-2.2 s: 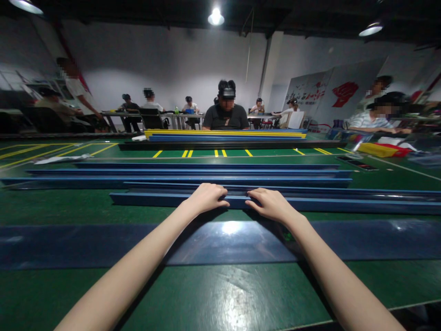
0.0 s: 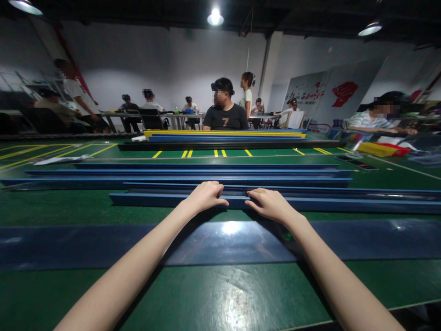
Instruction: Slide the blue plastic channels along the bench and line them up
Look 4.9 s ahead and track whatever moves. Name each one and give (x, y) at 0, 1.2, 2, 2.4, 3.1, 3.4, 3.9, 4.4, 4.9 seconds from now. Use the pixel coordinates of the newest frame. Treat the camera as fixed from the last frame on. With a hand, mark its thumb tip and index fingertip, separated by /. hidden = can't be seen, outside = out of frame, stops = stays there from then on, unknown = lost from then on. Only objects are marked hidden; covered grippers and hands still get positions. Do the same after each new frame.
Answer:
long blue plastic channel: (283, 200) (282, 199) (285, 200) (292, 201) stops
right hand: (247, 202)/(248, 199) (246, 202)/(249, 201) (249, 201)/(250, 202) (262, 202)/(264, 204) (247, 203)/(254, 203) stops

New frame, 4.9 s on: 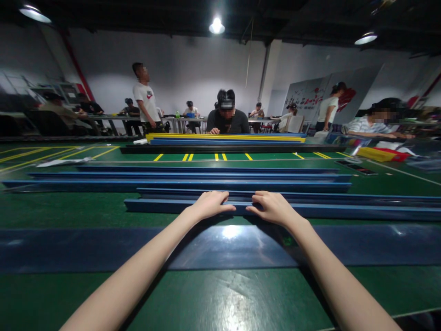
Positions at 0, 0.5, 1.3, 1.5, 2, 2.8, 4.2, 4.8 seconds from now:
long blue plastic channel: (292, 206) (290, 206) (280, 205) (280, 205) (280, 205) (289, 205) stops
left hand: (236, 209)/(224, 205) (228, 209)/(220, 203) (213, 208)/(205, 204) (204, 207)/(198, 204) (204, 208)/(201, 204) (204, 208)/(202, 205) (205, 206)/(202, 205) (204, 206)/(196, 205)
right hand: (248, 207)/(256, 208) (242, 208)/(248, 209) (226, 209)/(231, 208) (224, 209)/(228, 207) (231, 207)/(234, 208) (246, 208)/(248, 209) (233, 210)/(242, 210) (232, 210)/(241, 210)

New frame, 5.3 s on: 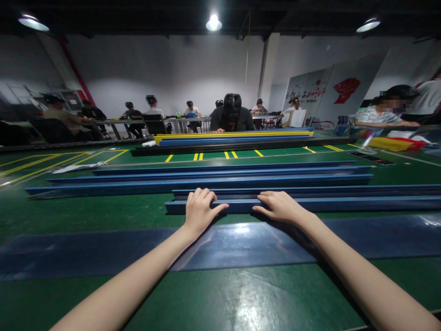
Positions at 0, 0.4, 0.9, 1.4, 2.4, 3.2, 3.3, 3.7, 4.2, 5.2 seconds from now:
long blue plastic channel: (314, 200) (314, 200) (313, 200) (313, 200) (312, 199) (312, 200) (312, 200) (312, 201) (312, 201) (302, 200)
left hand: (227, 205)/(214, 204) (227, 205)/(215, 204) (227, 205)/(214, 204) (228, 205)/(219, 203) (226, 205)/(219, 202) (227, 205)/(218, 203) (227, 205)/(218, 202) (227, 205)/(218, 202) (227, 205)/(218, 202) (204, 208)/(202, 203)

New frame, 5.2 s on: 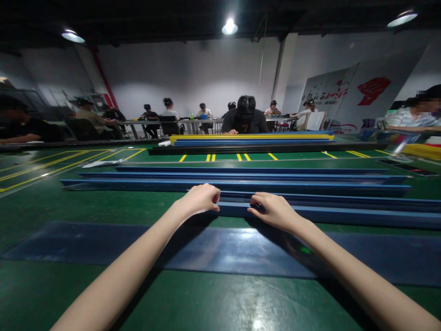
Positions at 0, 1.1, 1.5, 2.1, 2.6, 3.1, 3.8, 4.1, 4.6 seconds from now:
left hand: (218, 209)/(216, 205) (218, 207)/(215, 206) (217, 204)/(216, 207) (215, 213)/(213, 206) (214, 211)/(212, 206) (215, 212)/(212, 206) (209, 212)/(205, 206) stops
right hand: (250, 208)/(253, 209) (240, 207)/(240, 207) (244, 208)/(243, 207) (250, 208)/(250, 209) stops

